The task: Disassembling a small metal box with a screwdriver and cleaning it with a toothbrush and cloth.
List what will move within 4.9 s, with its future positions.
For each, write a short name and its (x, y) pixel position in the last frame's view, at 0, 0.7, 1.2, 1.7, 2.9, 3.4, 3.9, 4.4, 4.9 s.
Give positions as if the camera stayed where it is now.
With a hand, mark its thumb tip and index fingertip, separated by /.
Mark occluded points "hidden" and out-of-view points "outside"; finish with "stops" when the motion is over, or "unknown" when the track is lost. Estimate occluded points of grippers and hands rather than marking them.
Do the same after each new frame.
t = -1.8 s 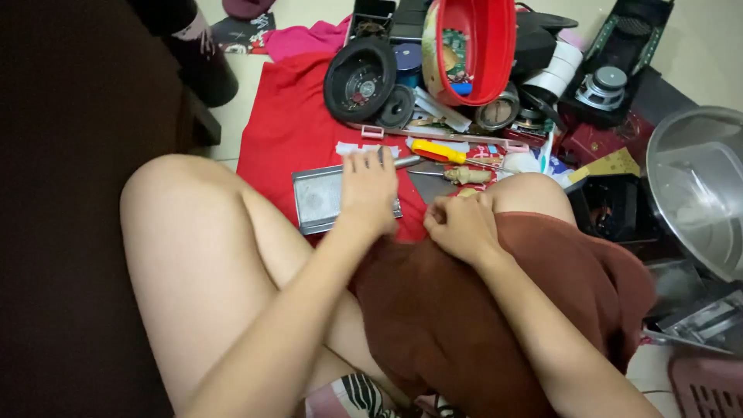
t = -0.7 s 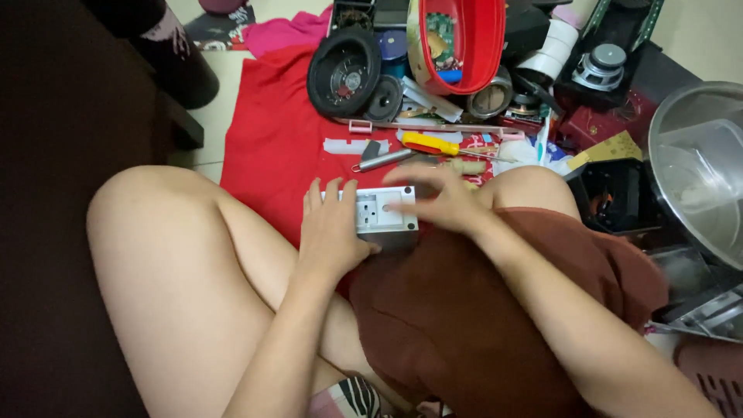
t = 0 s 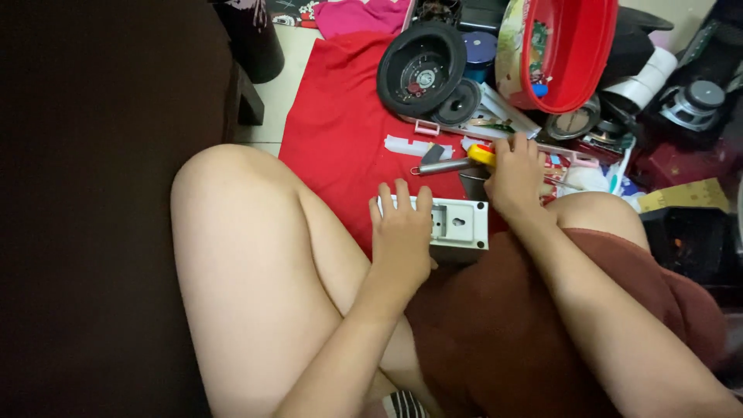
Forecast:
silver speaker box housing: (437, 229) (436, 230) (438, 235) (439, 232) (427, 242) stops
yellow and red screwdriver: (493, 160) (594, 221) (522, 229) (531, 227) (509, 254) (524, 229) (522, 243) (530, 233) (534, 234)
left hand: (427, 268)/(421, 191) (427, 262)/(418, 192) (428, 267)/(419, 198) (428, 264)/(420, 193) (498, 251)/(502, 227) (522, 245)/(499, 232) (521, 247)/(508, 243) (522, 244)/(503, 236) (520, 239)/(502, 225)
right hand: (498, 175)/(497, 151) (574, 206)/(608, 180) (495, 230)/(519, 210) (507, 228)/(525, 214) (501, 216)/(491, 214) (498, 214)/(552, 222) (527, 251)/(516, 234) (516, 233)/(536, 209) (512, 225)/(544, 210)

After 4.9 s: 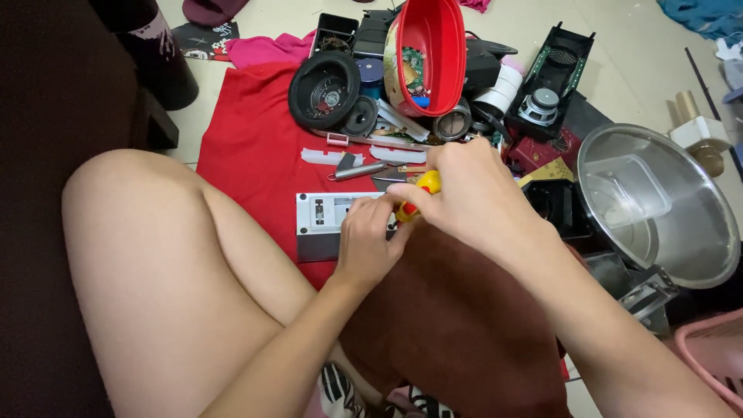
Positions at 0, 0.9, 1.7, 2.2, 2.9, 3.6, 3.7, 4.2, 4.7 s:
yellow and red screwdriver: (416, 200) (409, 207) (413, 197) (414, 200) (413, 197) (414, 205) (415, 202) (410, 197) (466, 166)
left hand: (419, 217)/(402, 205) (419, 216)/(408, 206) (411, 214)/(402, 189) (411, 219)/(408, 197) (416, 211)/(408, 196) (418, 217)/(403, 198) (418, 218)/(406, 194) (413, 222)/(390, 186) (421, 239)/(382, 181)
right hand: (402, 198)/(427, 184) (423, 208)/(416, 197) (429, 211)/(406, 174) (430, 214)/(413, 183) (396, 195)/(419, 159) (398, 192)/(445, 187) (418, 200)/(436, 182) (385, 200)/(402, 176) (440, 154)/(455, 144)

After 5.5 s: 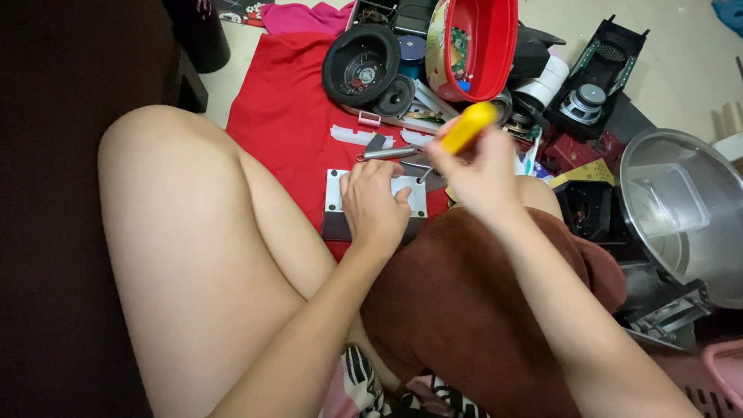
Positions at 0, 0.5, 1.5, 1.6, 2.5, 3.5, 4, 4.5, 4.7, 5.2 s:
left hand: (406, 191)/(402, 175) (412, 192)/(404, 175) (441, 173)/(435, 158) (446, 173)/(437, 157) (456, 162)/(443, 144) (467, 165)/(438, 143) (460, 172)/(438, 153) (444, 163)/(444, 126) (464, 159)/(439, 133) (444, 166)/(448, 130)
right hand: (429, 146)/(442, 131) (424, 144)/(434, 136) (456, 157)/(454, 152) (464, 159)/(460, 154) (451, 145)/(450, 132) (437, 128)/(473, 127) (443, 138)/(450, 116) (482, 141)/(447, 104) (445, 104)/(464, 75) (482, 139)/(455, 119)

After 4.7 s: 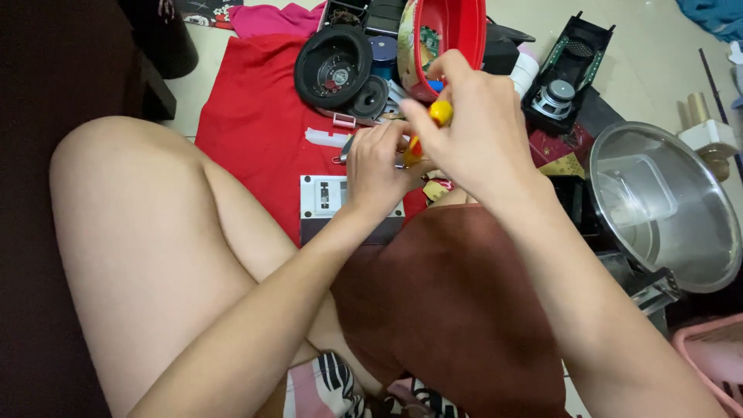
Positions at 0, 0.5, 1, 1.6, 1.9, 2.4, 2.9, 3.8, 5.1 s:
yellow and red screwdriver: (423, 137) (429, 141) (425, 131) (426, 144) (421, 141) (418, 140) (418, 132) (436, 138) (283, 178)
left hand: (440, 161)/(414, 135) (420, 168)/(423, 132) (434, 161)/(418, 132) (445, 167)/(427, 141) (430, 166)/(419, 134) (421, 164)/(421, 134) (410, 161)/(412, 141) (304, 238)/(277, 200) (298, 211)/(266, 162)
right hand: (415, 107)/(433, 77) (454, 142)/(426, 122) (421, 135)/(435, 120) (428, 138)/(432, 120) (422, 143)/(415, 117) (440, 144)/(417, 105) (406, 129)/(414, 87) (420, 135)/(442, 105) (284, 203)/(297, 178)

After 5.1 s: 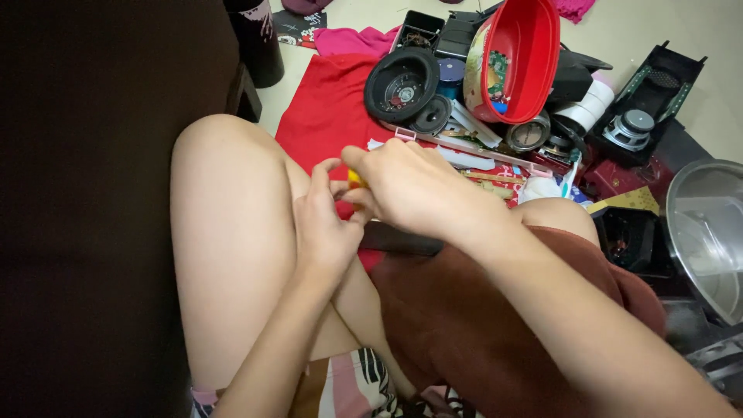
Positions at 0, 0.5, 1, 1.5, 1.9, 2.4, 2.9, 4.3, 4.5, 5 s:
yellow and red screwdriver: (355, 180) (363, 183) (361, 198) (361, 198) (361, 178) (369, 189) (420, 122) (367, 157) (369, 150) (367, 147)
left hand: (360, 213)/(338, 167) (357, 207)/(337, 175) (365, 213)/(351, 180) (365, 209)/(358, 189) (370, 204)/(357, 194) (374, 212)/(361, 188) (380, 227)/(343, 168) (373, 182)/(364, 167) (374, 178)/(360, 169) (369, 185)/(365, 156)
right hand: (354, 201)/(366, 181) (352, 201)/(375, 171) (368, 206)/(353, 182) (361, 190)/(351, 173) (354, 178)/(375, 166) (376, 193)/(357, 170) (429, 108)/(441, 82) (362, 156)/(349, 150) (355, 153)/(349, 130) (358, 158)/(345, 119)

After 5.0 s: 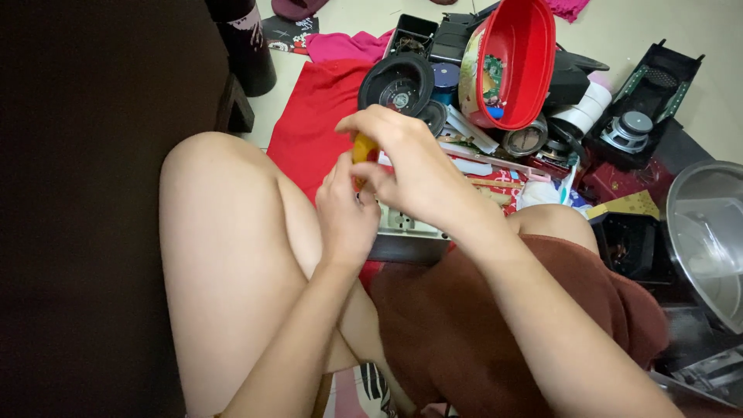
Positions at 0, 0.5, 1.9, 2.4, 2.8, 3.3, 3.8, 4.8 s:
silver speaker box housing: (401, 231) (406, 231) (439, 212) (399, 162) (429, 149) (418, 166) (493, 209) (463, 313)
speaker front panel with grille and driver: hidden hidden (469, 227) (500, 217) (476, 204) (444, 191) (401, 173) (408, 167)
yellow and red screwdriver: (363, 158) (435, 104) hidden (454, 194) stops
left hand: (368, 192)/(362, 163) (422, 224)/(373, 157) (441, 215)/(411, 198) (392, 158)/(382, 158) (360, 130)/(409, 140) (351, 172)/(409, 161) (406, 184)/(450, 194) (414, 204)/(389, 132)
right hand: (355, 168)/(340, 129) (453, 78)/(462, 44) (479, 188)/(462, 192) (561, 177)/(523, 180) (522, 150)/(476, 167) (498, 184)/(495, 184) (526, 227)/(521, 203) (493, 303)/(479, 262)

